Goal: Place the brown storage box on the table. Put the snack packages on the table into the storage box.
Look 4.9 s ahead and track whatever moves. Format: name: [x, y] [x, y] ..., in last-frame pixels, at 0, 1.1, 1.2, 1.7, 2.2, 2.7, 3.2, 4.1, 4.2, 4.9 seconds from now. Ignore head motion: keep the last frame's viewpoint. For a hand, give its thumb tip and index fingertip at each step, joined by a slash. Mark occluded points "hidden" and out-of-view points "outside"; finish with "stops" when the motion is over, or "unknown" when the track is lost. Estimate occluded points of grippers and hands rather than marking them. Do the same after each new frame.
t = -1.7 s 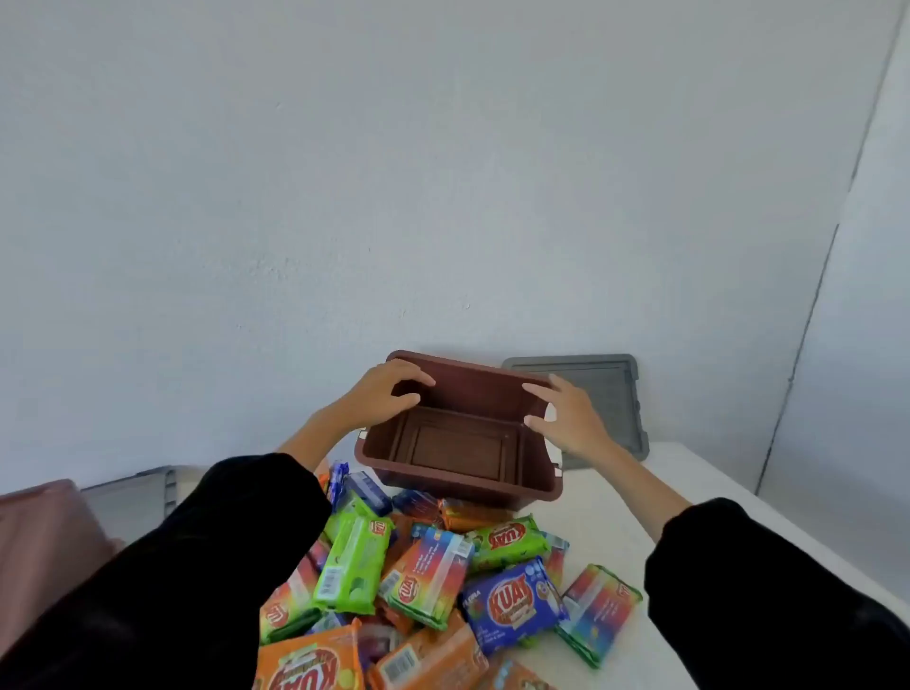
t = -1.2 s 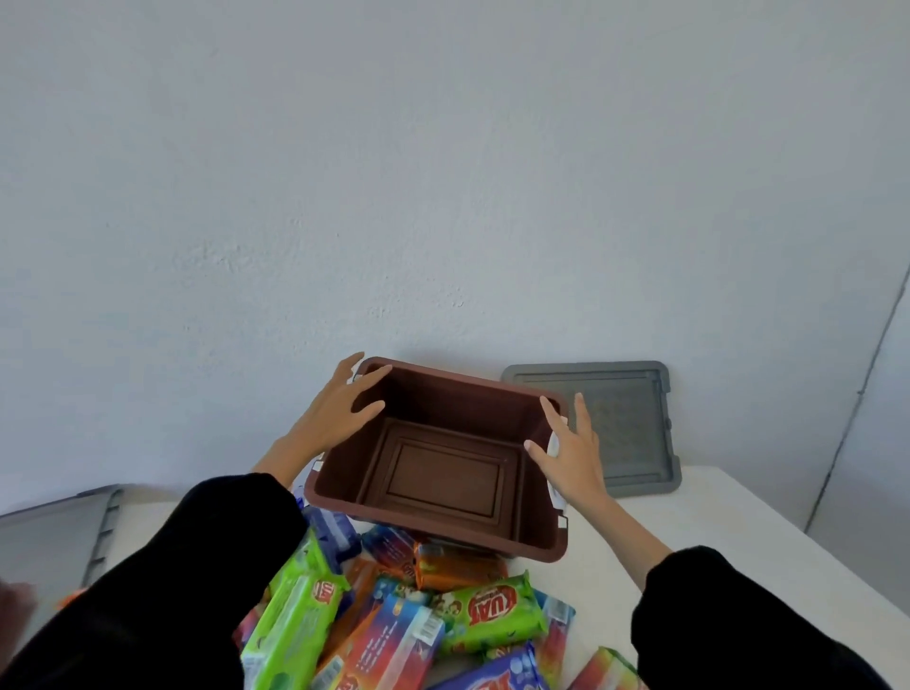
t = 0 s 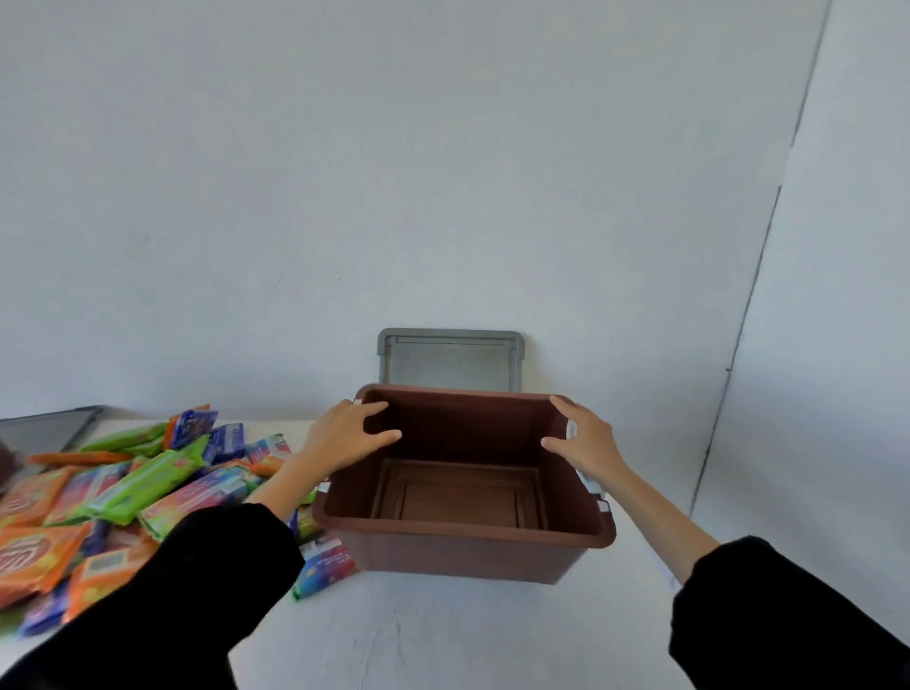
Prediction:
brown storage box: [464, 481] [500, 569] [498, 564] [491, 546] [489, 547] [502, 565] stops
orange snack package: [31, 558] [31, 558] [31, 558] [31, 558] [31, 558] [31, 558] [31, 558] [24, 561] [25, 559] [290, 438]
rainbow snack package: [199, 498] [199, 498] [199, 498] [199, 498] [199, 498] [199, 498] [199, 498] [196, 504] [196, 507] [395, 422]
left hand: [400, 427]/[385, 398] [408, 515]/[402, 460] [411, 512]/[403, 450] [404, 492]/[399, 440] [404, 496]/[398, 438] [401, 493]/[406, 475] [283, 464]/[287, 436] [38, 583]/[65, 522] [47, 577]/[67, 517] [310, 458]/[331, 406]
right hand: [540, 440]/[550, 396] [576, 533]/[576, 459] [574, 524]/[574, 455] [571, 510]/[570, 445] [572, 502]/[564, 463] [585, 501]/[573, 497] [407, 439]/[404, 411] [188, 528]/[150, 499] [189, 533]/[153, 498] [368, 446]/[362, 398]

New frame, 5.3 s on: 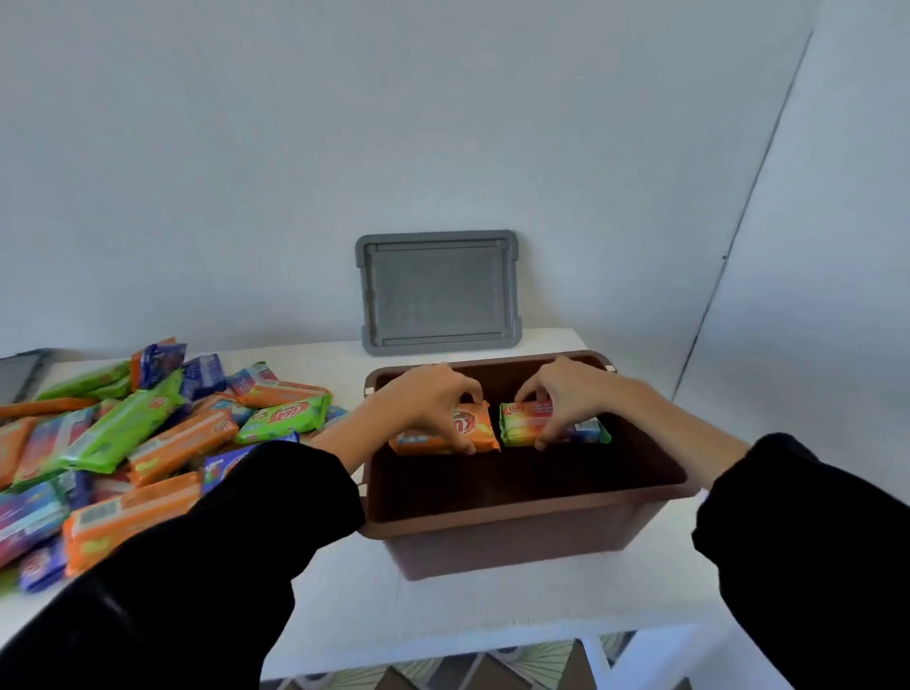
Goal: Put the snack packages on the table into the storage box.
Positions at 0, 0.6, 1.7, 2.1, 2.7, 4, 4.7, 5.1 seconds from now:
orange snack package: [444, 430] [459, 465] hidden hidden hidden [455, 481] [455, 481] hidden
rainbow snack package: [549, 424] [527, 456] hidden hidden hidden [533, 473] [533, 473] hidden
orange snack package: [131, 518] [131, 518] [147, 516] [150, 518] [146, 460] [456, 454] [446, 463] [446, 463]
blue snack package: [235, 462] [235, 462] [242, 474] [245, 478] [246, 413] [545, 440] stops
left hand: [479, 448]/[486, 394] [480, 482]/[482, 427] [163, 531]/[167, 469] [165, 534]/[180, 470] [160, 483]/[176, 424] [469, 465]/[492, 419] [468, 400]/[468, 379] [217, 403]/[225, 380]
right hand: [528, 443]/[511, 396] [530, 475]/[507, 423] [236, 507]/[177, 457] [242, 502]/[188, 458] [248, 443]/[194, 391] [551, 463]/[505, 415] [501, 422]/[481, 386] [276, 415]/[259, 363]

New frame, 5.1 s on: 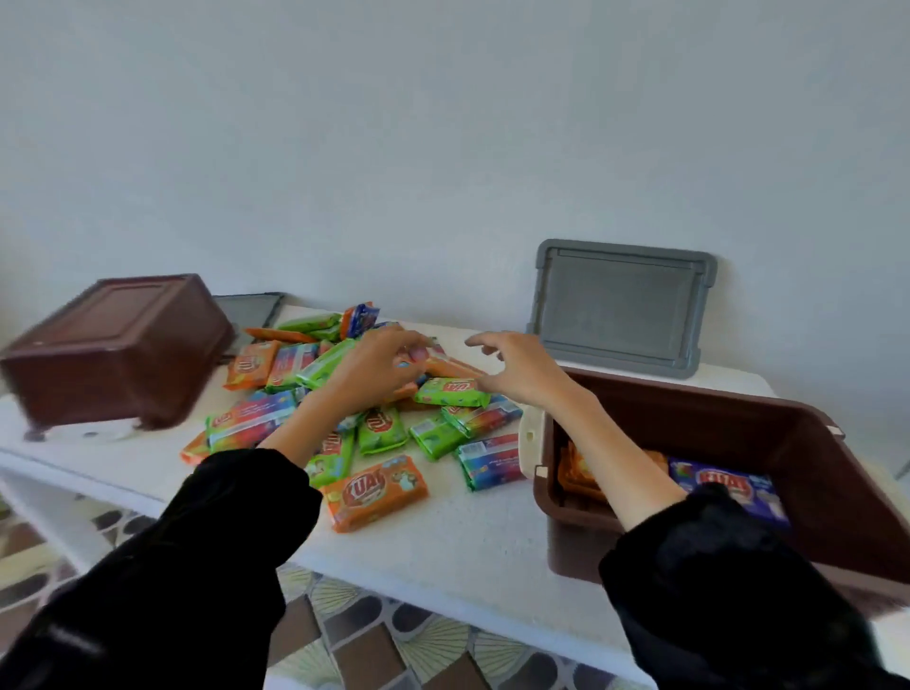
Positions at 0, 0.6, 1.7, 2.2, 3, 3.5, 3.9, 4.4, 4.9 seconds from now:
rainbow snack package: [252, 420] [278, 417] [467, 344] [639, 450] [618, 461] stops
orange snack package: [374, 491] [366, 493] [605, 363] [732, 466] [715, 482] stops
blue snack package: hidden hidden [284, 420] [284, 420] [284, 420] [284, 420] [292, 413] [292, 448] [293, 448]
green snack package: [381, 428] [381, 428] [381, 428] [381, 428] [381, 428] [381, 428] [374, 427] [383, 439] [393, 479]
left hand: [425, 362]/[432, 344] [281, 447]/[280, 398] [474, 378]/[491, 329] [650, 476]/[673, 433] [592, 384]/[592, 364] [304, 405]/[292, 379] [326, 419]/[284, 384] [316, 449]/[295, 402] [321, 441]/[298, 401]
right hand: [471, 384]/[463, 337] [343, 532]/[327, 468] [579, 399]/[566, 331] [718, 492]/[691, 430] [622, 403]/[617, 346] [366, 423]/[365, 374] [354, 442]/[367, 413] [367, 464]/[381, 415] [378, 505]/[391, 437]

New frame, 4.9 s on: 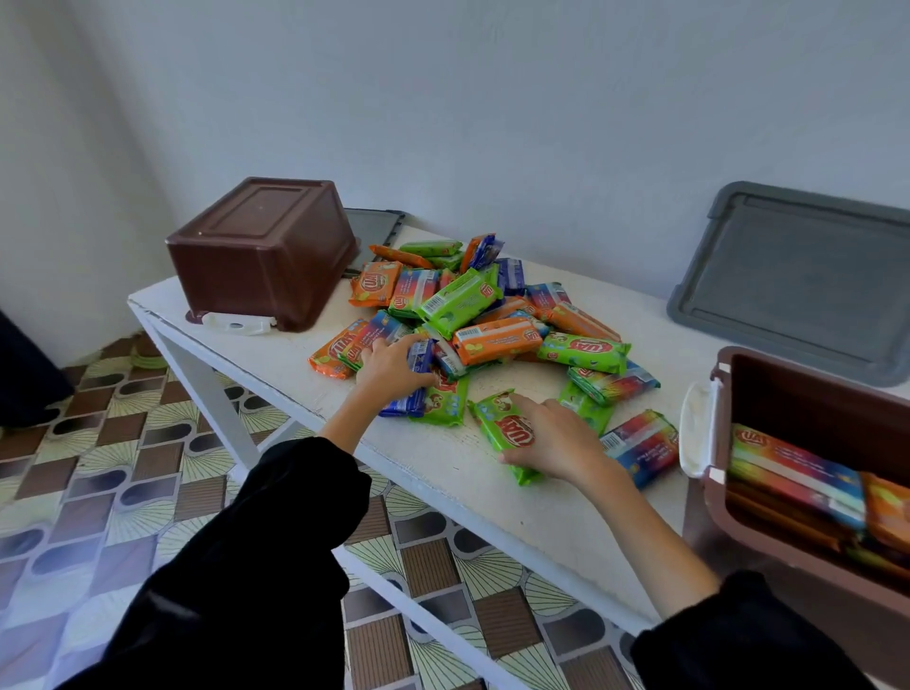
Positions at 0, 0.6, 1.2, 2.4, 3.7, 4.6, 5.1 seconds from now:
blue snack package: [409, 377] [429, 357] [798, 380] [867, 495] stops
green snack package: [509, 431] [534, 379] outside outside stops
orange snack package: [496, 339] [496, 339] [496, 339] [496, 339] [499, 346] [786, 386] [792, 449]
green snack package: [583, 351] [583, 351] [583, 351] [583, 351] [581, 356] outside outside
left hand: [438, 375]/[417, 330] [459, 359]/[454, 312] [796, 416]/[844, 362] [824, 441]/[857, 410] [515, 359]/[532, 320] [827, 426]/[894, 374] [828, 490]/[887, 455]
right hand: [492, 454]/[510, 387] [497, 393]/[517, 330] outside/[902, 375] outside/[896, 399] [560, 368]/[556, 327] outside/[909, 386] outside

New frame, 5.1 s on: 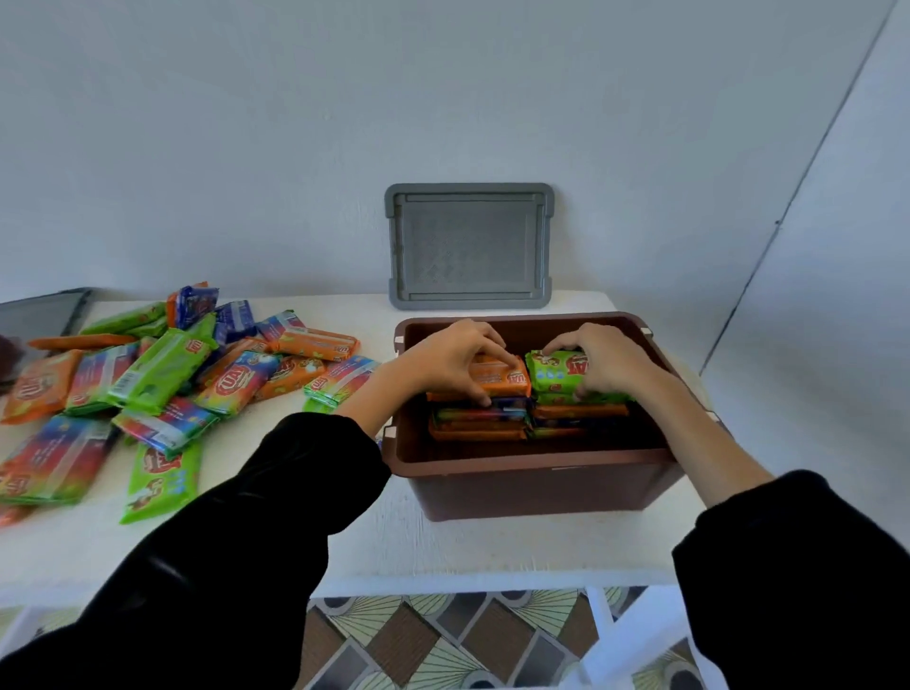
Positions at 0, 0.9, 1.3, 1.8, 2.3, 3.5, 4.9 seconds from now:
rainbow snack package: [57, 458] [57, 458] [56, 455] [56, 452] [62, 467] [457, 380] [508, 459]
rainbow snack package: [166, 424] [166, 424] [166, 424] [150, 425] [171, 448] [564, 395] [565, 460]
left hand: [494, 400]/[520, 357] [406, 327]/[414, 307] [88, 410]/[85, 382] [98, 475]/[53, 434] [106, 484]/[62, 443] [477, 402]/[498, 341] [498, 476]/[517, 432]
right hand: [569, 396]/[541, 346] [466, 341]/[458, 293] [192, 402]/[178, 359] [135, 448]/[146, 401] [146, 468]/[158, 417] [559, 432]/[515, 360] [575, 470]/[541, 435]

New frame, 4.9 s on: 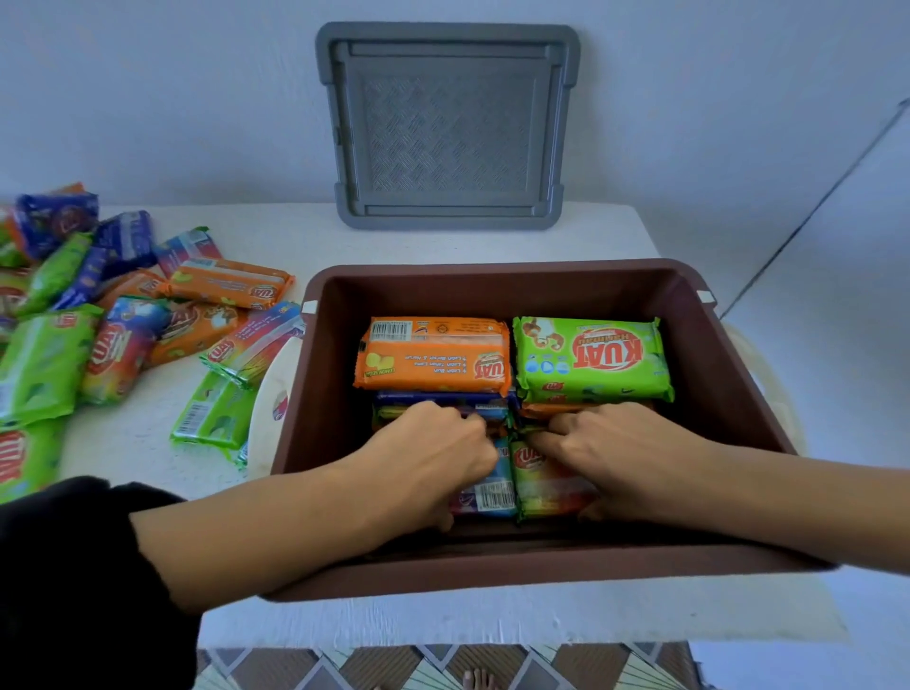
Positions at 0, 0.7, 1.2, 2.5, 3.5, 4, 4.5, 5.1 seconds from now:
rainbow snack package: [476, 479] [438, 474] [438, 474] [438, 474] hidden hidden hidden hidden
green snack package: [26, 458] [26, 458] [26, 488] [24, 322] [462, 475] [462, 478] [447, 467] [447, 467]
green snack package: [43, 364] [43, 364] [43, 364] [110, 199] [574, 483] [571, 485] [568, 502] hidden
left hand: [462, 499]/[494, 430] [195, 339]/[214, 302] [34, 439]/outside [45, 358]/[27, 237] [462, 515]/[519, 424] [475, 509]/[517, 421] [199, 297]/[213, 261] [173, 355]/[143, 285]
right hand: [570, 492]/[527, 434] [368, 373]/[341, 341] [56, 347]/outside [104, 271]/[60, 152] [559, 516]/[542, 431] [549, 513]/[516, 423] [325, 283]/[306, 230] [216, 313]/[180, 260]

